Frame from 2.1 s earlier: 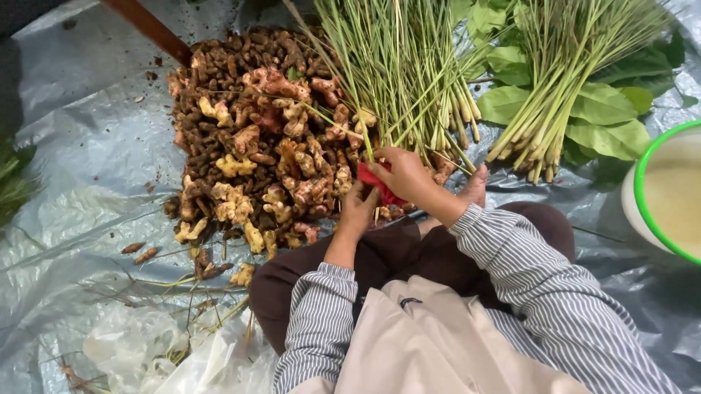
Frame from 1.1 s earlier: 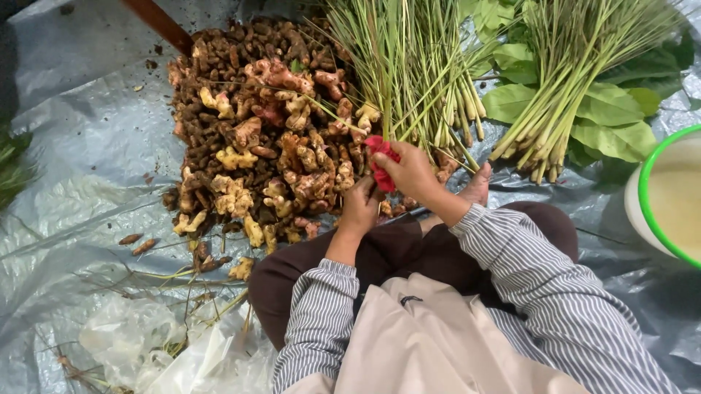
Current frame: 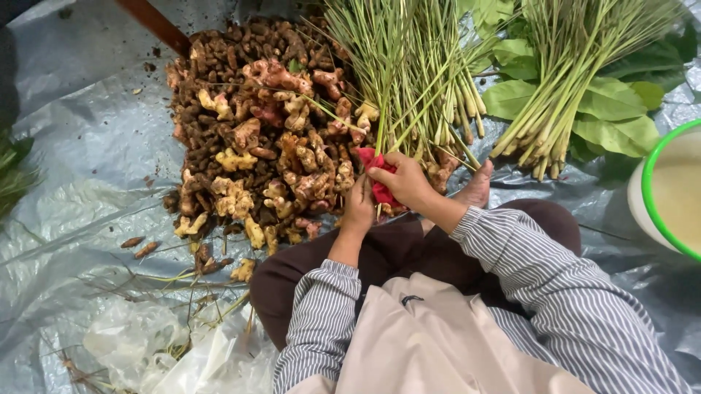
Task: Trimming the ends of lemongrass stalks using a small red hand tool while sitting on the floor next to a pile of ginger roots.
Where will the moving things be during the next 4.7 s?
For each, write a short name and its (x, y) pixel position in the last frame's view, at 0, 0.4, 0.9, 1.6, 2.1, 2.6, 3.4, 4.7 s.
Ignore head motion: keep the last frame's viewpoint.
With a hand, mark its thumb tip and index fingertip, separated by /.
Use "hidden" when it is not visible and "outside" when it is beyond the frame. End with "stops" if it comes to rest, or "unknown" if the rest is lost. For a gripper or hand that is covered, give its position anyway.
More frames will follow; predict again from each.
red cloth: (379, 176) (412, 130) (402, 141) (470, 96) (464, 98) (379, 179) (387, 158) (378, 170)
small bunch of lemongrass stalks: (382, 123) (412, 126) (400, 120) (446, 145) (387, 139) (272, 206) (315, 254) (286, 220)
left hand: (367, 175)/(384, 173) (385, 184)/(393, 203) (393, 186)/(396, 191) (406, 213)/(402, 227) (399, 200)/(401, 196) (368, 175)/(364, 173) (374, 178)/(379, 185) (357, 178)/(359, 175)
right hand: (369, 171)/(375, 170) (413, 116)/(414, 120) (404, 125)/(406, 130) (482, 76)/(480, 75) (480, 74)/(469, 81) (372, 172)/(377, 160) (385, 147)/(390, 144) (371, 159)/(373, 164)

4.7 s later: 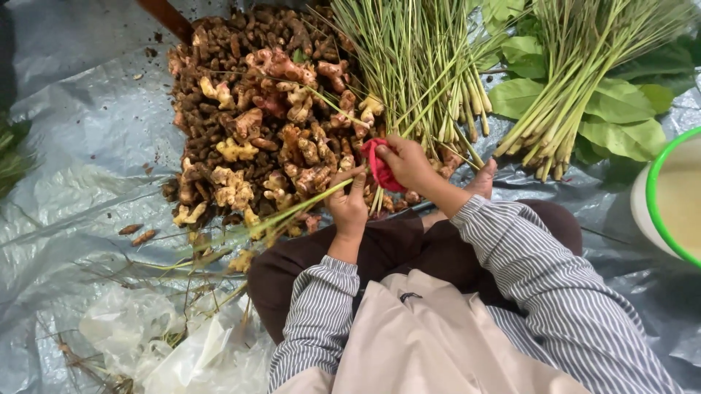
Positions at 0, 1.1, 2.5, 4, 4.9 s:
red cloth: (381, 165) (375, 174) (413, 134) (391, 179) (432, 158)
small bunch of lemongrass stalks: (287, 213) (275, 215) (417, 114) (395, 119) (430, 104)
left hand: (360, 173)/(361, 170) (355, 168)/(354, 168) (403, 186)/(398, 191) (370, 173)/(384, 185) (382, 177)/(395, 185)
right hand: (374, 153)/(376, 158) (372, 158)/(373, 159) (416, 112)/(418, 117) (380, 171)/(388, 166) (415, 150)/(423, 150)

